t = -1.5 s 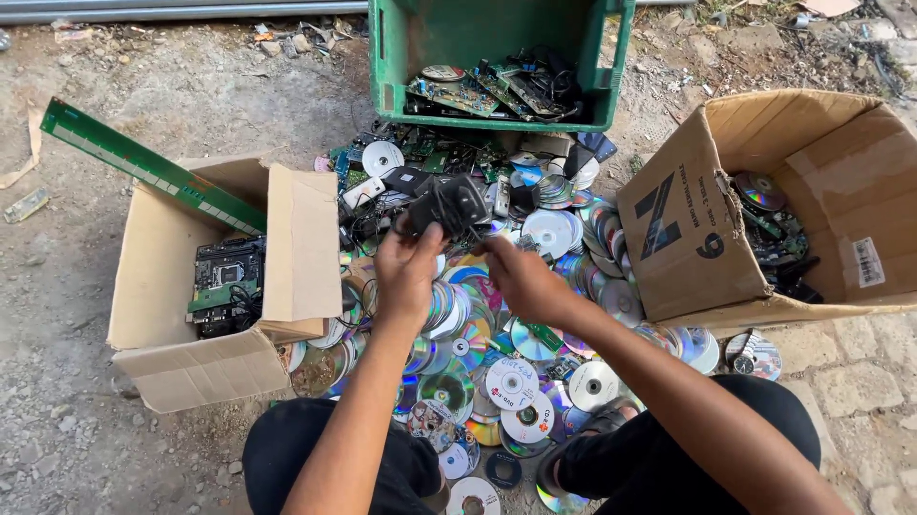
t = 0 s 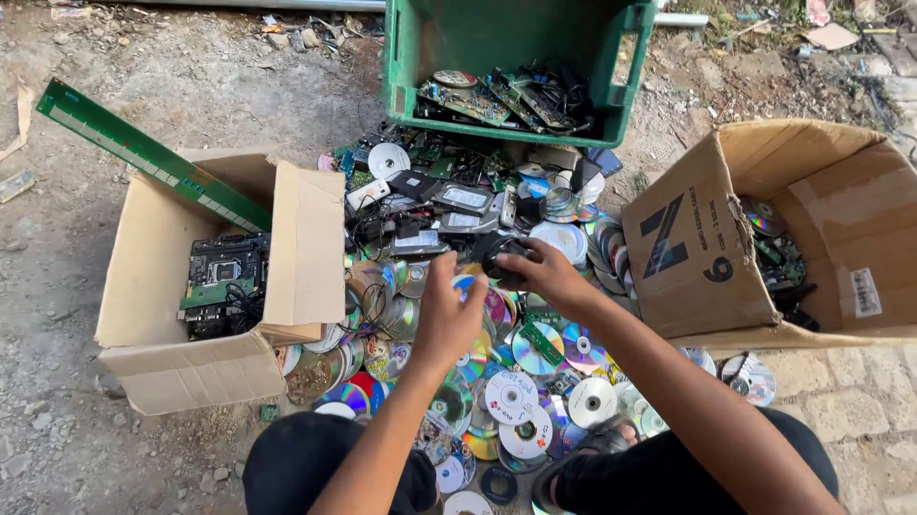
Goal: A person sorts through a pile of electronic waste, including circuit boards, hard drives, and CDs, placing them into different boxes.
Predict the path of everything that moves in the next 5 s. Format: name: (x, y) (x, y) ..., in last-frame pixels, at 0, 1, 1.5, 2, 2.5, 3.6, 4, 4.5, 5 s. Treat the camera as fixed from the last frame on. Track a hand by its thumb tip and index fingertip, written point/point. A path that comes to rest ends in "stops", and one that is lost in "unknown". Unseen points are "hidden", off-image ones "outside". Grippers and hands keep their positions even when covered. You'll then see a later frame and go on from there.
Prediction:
black power adapter with wrapped cable: (503, 257) (422, 71) stops
silver hard drive with green circuit board: (467, 223) (467, 223) (467, 223) (465, 226) (486, 211) (507, 247) (513, 237) (498, 240) (462, 250)
right hand: (495, 254)/(509, 241) (437, 110)/(450, 107) (476, 238)/(470, 222) (482, 247)/(485, 234) (513, 210)/(522, 225) (525, 269)/(520, 253) (531, 258)/(524, 242) (504, 280)/(515, 254) (495, 310)/(490, 278)

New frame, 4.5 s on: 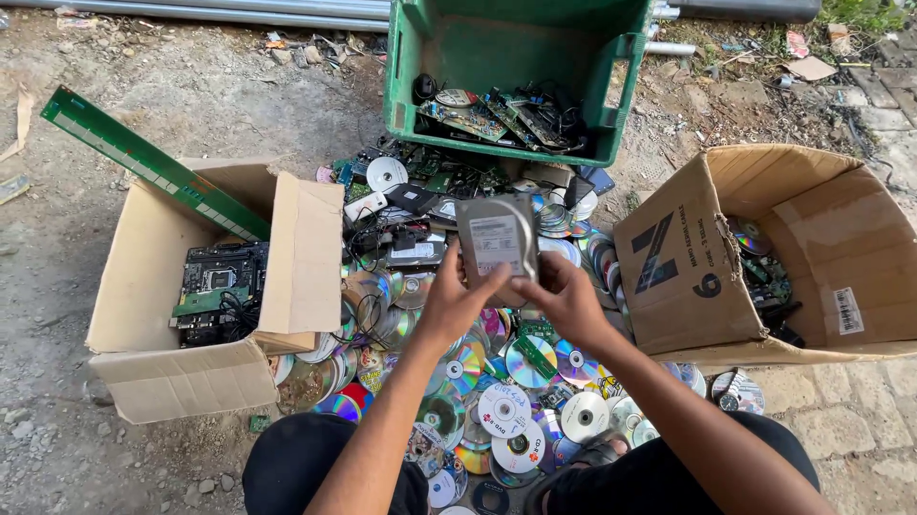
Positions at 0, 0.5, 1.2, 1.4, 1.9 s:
silver hard drive with green circuit board: (497, 248) (462, 256) (498, 286) (504, 284) (511, 244)
left hand: (521, 268)/(468, 242) (430, 241)/(472, 236) (462, 265)/(502, 269) (465, 263)/(504, 273) (464, 243)/(461, 248)
right hand: (503, 286)/(513, 263) (494, 315)/(490, 283) (553, 256)/(545, 263) (552, 246)/(543, 259) (562, 248)/(568, 245)

